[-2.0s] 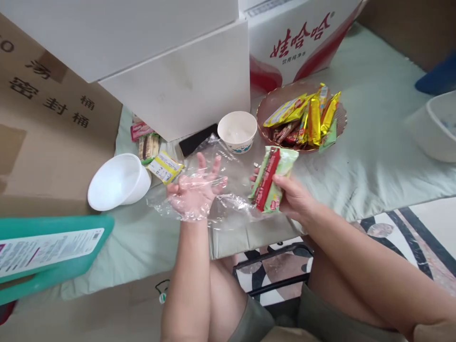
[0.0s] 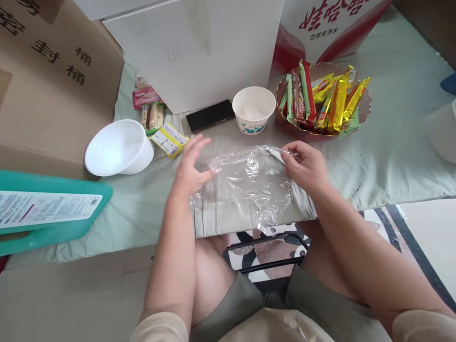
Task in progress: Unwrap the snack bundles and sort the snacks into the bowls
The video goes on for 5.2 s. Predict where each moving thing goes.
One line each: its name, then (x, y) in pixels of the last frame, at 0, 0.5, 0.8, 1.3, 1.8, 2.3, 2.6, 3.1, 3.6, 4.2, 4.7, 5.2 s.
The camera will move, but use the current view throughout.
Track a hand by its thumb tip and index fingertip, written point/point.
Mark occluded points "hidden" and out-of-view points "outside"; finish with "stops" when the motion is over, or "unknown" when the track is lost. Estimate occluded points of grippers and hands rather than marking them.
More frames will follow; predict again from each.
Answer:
clear plastic wrap: (246, 182) (243, 171) (243, 172) (240, 175) (239, 181) (247, 175) (244, 184) (248, 192) (258, 200) (261, 173) (260, 173) (256, 170)
left hand: (217, 166)/(209, 146) (176, 146)/(177, 147) (209, 164)/(204, 154) (203, 161)/(199, 159) (200, 156)/(191, 148) (196, 162)/(194, 160) (209, 165)/(208, 161) (221, 187)/(230, 160) (230, 180)/(238, 158) (255, 169)/(249, 168) (240, 155)/(245, 161) (244, 159)/(253, 167)
right hand: (282, 152)/(284, 152) (276, 154)/(280, 156) (283, 147)/(288, 149) (292, 145)/(288, 142) (285, 155)/(289, 140) (303, 151)/(305, 158) (279, 167)/(278, 155) (276, 177)/(271, 163) (262, 188)/(271, 191) (270, 155)/(277, 165) (275, 152)/(285, 159) (274, 153)/(283, 159)

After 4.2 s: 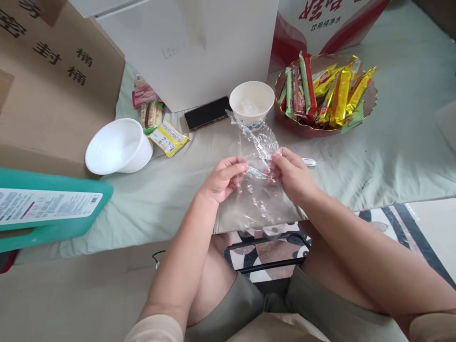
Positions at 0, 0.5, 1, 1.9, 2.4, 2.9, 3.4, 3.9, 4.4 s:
clear plastic wrap: (258, 171) (257, 170) (254, 167) (246, 164) (250, 176) (243, 173) (249, 166) (256, 161) (249, 168)
left hand: (252, 166)/(246, 165) (236, 152)/(243, 158) (240, 156)/(250, 164) (234, 168)/(232, 166) (225, 159)/(235, 170) (229, 171)/(222, 157) (242, 170)/(242, 165) (240, 176)/(239, 157) (239, 165)/(237, 159)
right hand: (267, 152)/(275, 162) (273, 148)/(283, 155) (272, 150)/(281, 156) (264, 165)/(262, 162) (275, 151)/(268, 163) (260, 168)/(265, 145) (258, 160)/(261, 163) (270, 156)/(268, 155) (261, 162)/(261, 160)

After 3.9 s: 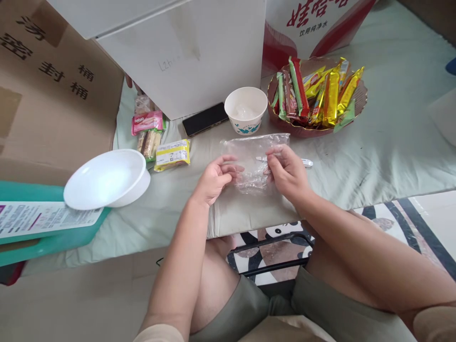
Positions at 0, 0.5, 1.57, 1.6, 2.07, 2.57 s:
clear plastic wrap: (253, 163) (247, 170) (248, 166) (247, 164) (223, 130) hidden
left hand: (238, 178)/(237, 160) (236, 168)/(234, 162) (249, 163)/(244, 156) (244, 159)/(240, 155) (217, 127)/(209, 128) (262, 110)/(262, 104)
right hand: (266, 158)/(264, 157) (258, 164)/(258, 162) (250, 165)/(256, 167) (250, 164)/(255, 165) (246, 169)/(246, 173) (231, 183)/(232, 179)

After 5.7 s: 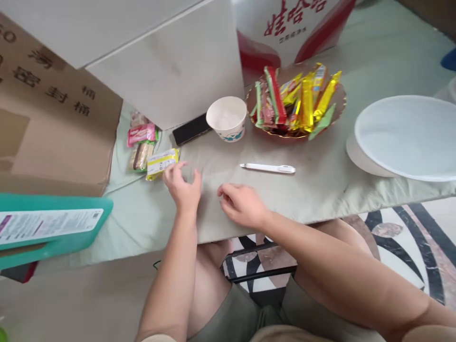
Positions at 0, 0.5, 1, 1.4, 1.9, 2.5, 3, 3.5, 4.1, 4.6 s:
yellow wafer packets: (162, 163) (140, 160) (193, 162) (224, 159) (222, 162) (195, 157) (222, 168) (224, 176) (229, 179) (219, 171)
clear plastic wrap: (164, 163) (138, 161) (184, 164) (217, 160) (217, 163) (190, 158) (218, 169) (217, 177) (215, 180) (234, 173)
white utility knife: (269, 168) (269, 168) (253, 164) (227, 175) (230, 177) (242, 167) (264, 165) stops
left hand: (193, 168)/(190, 162) (150, 163)/(146, 155) (190, 164)/(191, 159) (228, 169)/(220, 160) (224, 168)/(220, 162) (188, 156)/(186, 155) (216, 174)/(206, 165) (221, 180)/(218, 171) (230, 179)/(229, 175) (171, 163)/(171, 168)
right hand: (222, 202)/(216, 200) (215, 200)/(213, 203) (251, 169)/(252, 167) (222, 169)/(229, 187) (226, 171)/(232, 187) (246, 176)/(240, 168) (245, 171)/(234, 154) (231, 175)/(229, 174) (227, 175)/(228, 157) (261, 165)/(253, 174)

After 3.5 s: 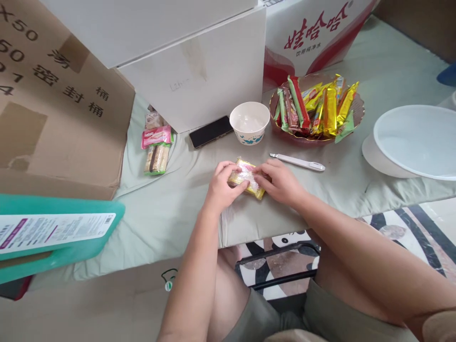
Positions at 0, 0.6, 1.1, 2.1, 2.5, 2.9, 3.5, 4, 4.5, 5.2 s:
yellow wafer packets: (247, 178) (257, 180) (243, 172) (254, 181) (251, 179) (261, 178) (328, 86) (313, 96) stops
clear plastic wrap: (247, 178) (254, 178) (267, 172) (258, 209) (247, 205) (238, 199) (251, 183) (234, 193) (236, 183) (251, 183)
left hand: (245, 182)/(242, 173) (258, 180)/(256, 176) (194, 164)/(193, 170) (235, 211)/(231, 204) (218, 181)/(219, 188) (212, 180)/(213, 184) (207, 174)/(220, 162) (189, 197)/(193, 204) (197, 169)/(198, 171) (208, 164)/(204, 164)
right hand: (256, 176)/(253, 176) (258, 176)/(257, 158) (287, 166)/(280, 175) (275, 194)/(287, 205) (268, 182)/(265, 176) (256, 191)/(248, 171) (324, 78)/(349, 58) (267, 183)/(275, 151) (268, 167)/(269, 173) (291, 151)/(290, 162)

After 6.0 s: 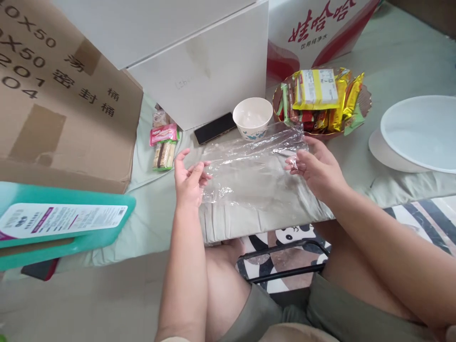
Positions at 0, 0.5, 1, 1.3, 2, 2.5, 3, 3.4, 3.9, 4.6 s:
clear plastic wrap: (251, 166) (254, 181) (251, 196) (255, 185) (253, 164) (257, 160) (255, 161) (252, 167) (261, 212) (254, 184)
left hand: (206, 163)/(192, 152) (209, 180)/(208, 174) (204, 173)/(209, 175) (214, 171)/(207, 174) (216, 161)/(206, 155) (209, 169)/(204, 153) (207, 158)/(202, 161) (218, 172)/(204, 162) (231, 184)/(225, 173) (240, 167)/(220, 149)
right hand: (292, 150)/(296, 139) (285, 175)/(279, 167) (295, 154)/(300, 168) (294, 155)/(297, 154) (294, 149)/(301, 147) (300, 147)/(306, 146) (297, 148)/(304, 148) (286, 156)/(296, 151) (263, 192)/(254, 185) (263, 162)/(266, 152)

